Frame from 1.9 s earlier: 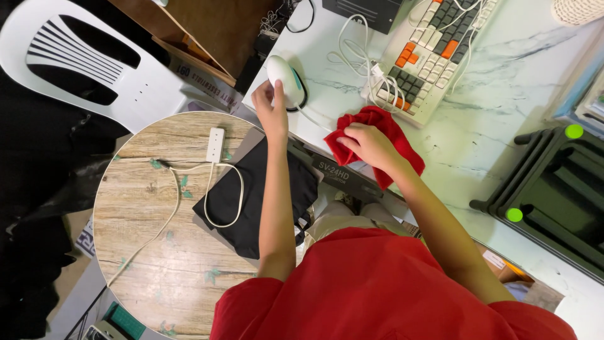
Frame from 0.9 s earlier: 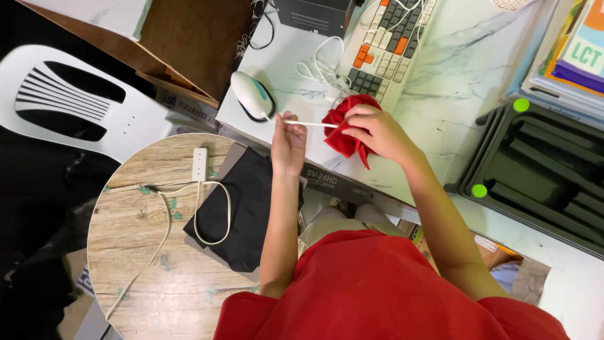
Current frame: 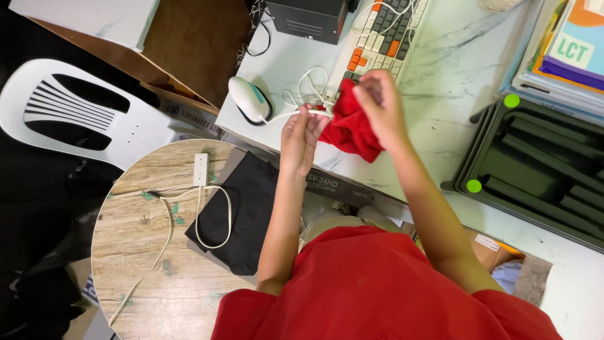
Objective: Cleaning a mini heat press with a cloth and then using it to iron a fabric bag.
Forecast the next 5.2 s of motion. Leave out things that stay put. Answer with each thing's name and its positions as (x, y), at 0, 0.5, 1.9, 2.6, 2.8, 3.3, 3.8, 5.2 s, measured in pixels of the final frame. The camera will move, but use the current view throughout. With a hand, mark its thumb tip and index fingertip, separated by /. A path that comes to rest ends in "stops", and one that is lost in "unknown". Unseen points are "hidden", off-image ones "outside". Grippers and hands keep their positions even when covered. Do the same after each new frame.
red cloth: (351, 125) (344, 139) (396, 128) (371, 153) (371, 153) (378, 151) (381, 148) (372, 155)
white power cord of the mini heat press: (310, 102) (304, 109) (338, 119) (341, 127) (340, 125) (341, 117) stops
left hand: (300, 109)/(311, 110) (290, 117)/(295, 112) (347, 114)/(350, 116) (360, 116)/(360, 107) (356, 115)/(357, 106) (348, 112)/(359, 104) (343, 115)/(353, 122) (355, 116)/(357, 114)
right hand: (356, 90)/(361, 82) (329, 136)/(324, 129) (432, 72)/(421, 75) (367, 130)/(369, 129) (366, 131)/(365, 128) (381, 117)/(371, 121) (386, 114)/(374, 119) (363, 117)/(365, 111)

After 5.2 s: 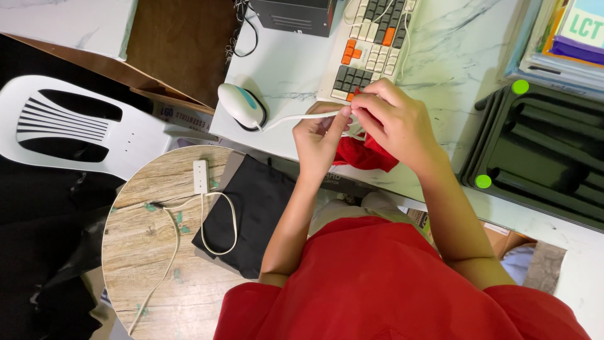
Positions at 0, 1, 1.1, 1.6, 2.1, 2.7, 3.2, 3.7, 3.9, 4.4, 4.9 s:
red cloth: (366, 149) (366, 139) (363, 143) (356, 145) (369, 141) (376, 145) (376, 141) (382, 142) (373, 145) (368, 142) (383, 142)
white power cord of the mini heat press: (330, 115) (322, 108) (320, 106) (312, 104) (326, 85) (323, 96) (329, 87) (323, 105) (331, 108) (330, 110) (359, 105)
left hand: (347, 111)/(348, 108) (338, 105)/(348, 111) (332, 103)/(342, 107) (318, 102)/(324, 102) (281, 87)/(293, 88) (357, 100)/(369, 98) (348, 93)/(355, 87) (301, 95)/(308, 91) (313, 98)/(318, 95) (311, 94)/(317, 92) (276, 76)/(282, 72)
right hand: (355, 111)/(356, 105) (368, 89)/(361, 94) (360, 107)/(347, 100) (350, 127)/(348, 116) (385, 121)/(385, 116) (375, 127)/(376, 122) (378, 120)/(382, 114) (428, 98)/(422, 100) (369, 123)/(376, 98) (365, 102)/(370, 97) (441, 84)/(446, 81)

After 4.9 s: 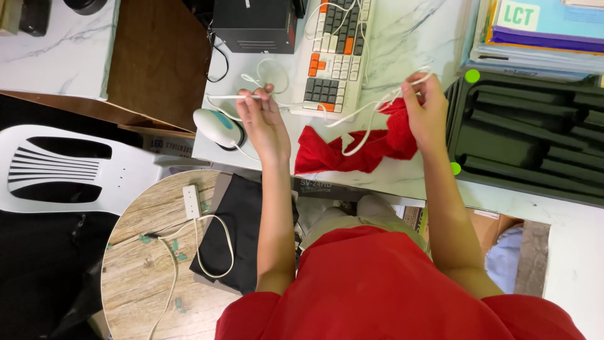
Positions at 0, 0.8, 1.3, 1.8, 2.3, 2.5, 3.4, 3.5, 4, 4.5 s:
red cloth: (361, 147) (332, 149) (340, 145) (351, 145) (343, 146) (345, 149) (333, 152) (332, 153) (347, 140) (371, 125)
white power cord of the mini heat press: (330, 115) (305, 103) (297, 96) (322, 101) (298, 96) (283, 104) (287, 95) (290, 99) (325, 84) (347, 74)
left hand: (246, 99)/(251, 94) (317, 106)/(322, 101) (254, 81)/(261, 75) (330, 95)/(341, 93) (263, 76)/(276, 76) (234, 74)/(253, 79) (269, 71)/(286, 75) (256, 68)/(275, 71) (358, 111)/(344, 85) (358, 136)/(353, 130)
right hand: (405, 85)/(410, 82) (316, 124)/(313, 100) (340, 116)/(342, 108) (341, 112)/(346, 107) (352, 115)/(356, 105) (360, 119)/(362, 110) (323, 133)/(317, 124) (326, 140)/(324, 135) (356, 106)/(358, 94) (397, 71)/(385, 67)

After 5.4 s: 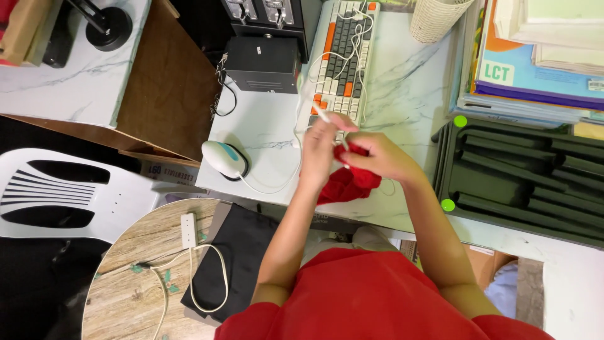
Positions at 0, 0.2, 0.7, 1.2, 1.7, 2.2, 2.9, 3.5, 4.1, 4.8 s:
red cloth: (351, 178) (343, 182) (338, 185) (355, 181) (339, 180) (346, 173) (340, 175) (362, 166) (341, 183) (368, 174)
white power cord of the mini heat press: (319, 123) (301, 108) (308, 127) (317, 119) (306, 114) (299, 124) (314, 122) (307, 138) (296, 130) (309, 120)
left hand: (342, 120)/(351, 131) (313, 100)/(324, 117) (287, 96)/(302, 109) (353, 146)/(363, 141) (318, 121)/(320, 116) (312, 114)/(341, 113) (297, 98)/(330, 101) (293, 115)/(315, 114) (268, 103)/(292, 103) (241, 100)/(259, 88)
right hand: (345, 154)/(344, 149) (339, 162)/(342, 163) (341, 176)/(350, 172) (354, 158)/(357, 170) (339, 155)/(345, 151) (351, 143)/(351, 141) (342, 147)/(335, 134) (377, 117)/(368, 107) (346, 150)/(342, 147) (397, 133)/(389, 120)

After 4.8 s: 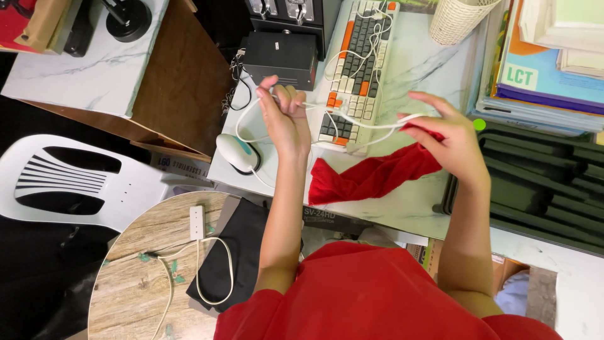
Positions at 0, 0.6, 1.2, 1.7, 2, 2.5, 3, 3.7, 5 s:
red cloth: (377, 172) (379, 145) (345, 166) (351, 163) (368, 148) (372, 146) (372, 141) (373, 130) (349, 169)
white power cord of the mini heat press: (321, 115) (304, 111) (310, 108) (319, 101) (356, 92) (366, 85) (367, 84) (353, 101) (324, 115)
left hand: (255, 91)/(273, 81) (287, 80)/(312, 80) (321, 81)/(347, 75) (309, 72)/(326, 53) (366, 136)/(367, 120) (352, 121)/(356, 134) (360, 101)/(361, 96) (368, 98)/(376, 100) (295, 39)/(308, 42)
right hand: (409, 132)/(402, 119) (401, 76)/(422, 55) (338, 129)/(340, 119) (359, 136)/(353, 134) (379, 110)/(375, 106) (385, 102)/(383, 94) (393, 94)/(392, 80) (404, 69)/(401, 52) (346, 150)/(341, 143)

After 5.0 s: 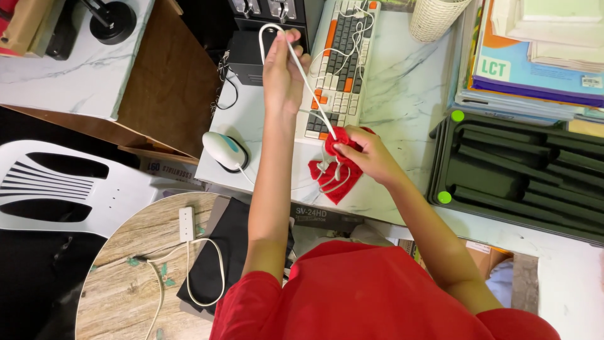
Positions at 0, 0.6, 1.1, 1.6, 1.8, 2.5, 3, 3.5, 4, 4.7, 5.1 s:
red cloth: (340, 164) (359, 144) (357, 149) (364, 135) (360, 135) (364, 137) (361, 140) (360, 141) (342, 160) (350, 151) (359, 144)
white power cord of the mini heat press: (313, 111) (358, 120) (357, 101) (356, 123) (351, 123) (348, 109) (346, 116) (357, 122) (330, 119) (328, 108) (338, 107)
left hand: (281, 36)/(294, 39) (348, 127)/(351, 122) (354, 132)/(348, 121) (353, 143)/(350, 125) (351, 144)/(341, 129) (334, 124)/(330, 115) (328, 128)/(324, 103) (346, 126)/(346, 107) (320, 69)/(330, 89) (348, 115)/(344, 100) (360, 136)/(345, 102)
right hand: (337, 146)/(332, 139) (375, 103)/(371, 92) (365, 116)/(362, 111) (390, 92)/(386, 77) (383, 91)/(381, 74) (382, 93)/(378, 82) (380, 94)/(375, 82) (375, 94)/(366, 88) (340, 139)/(337, 136) (350, 121)/(349, 117) (367, 109)/(362, 104)

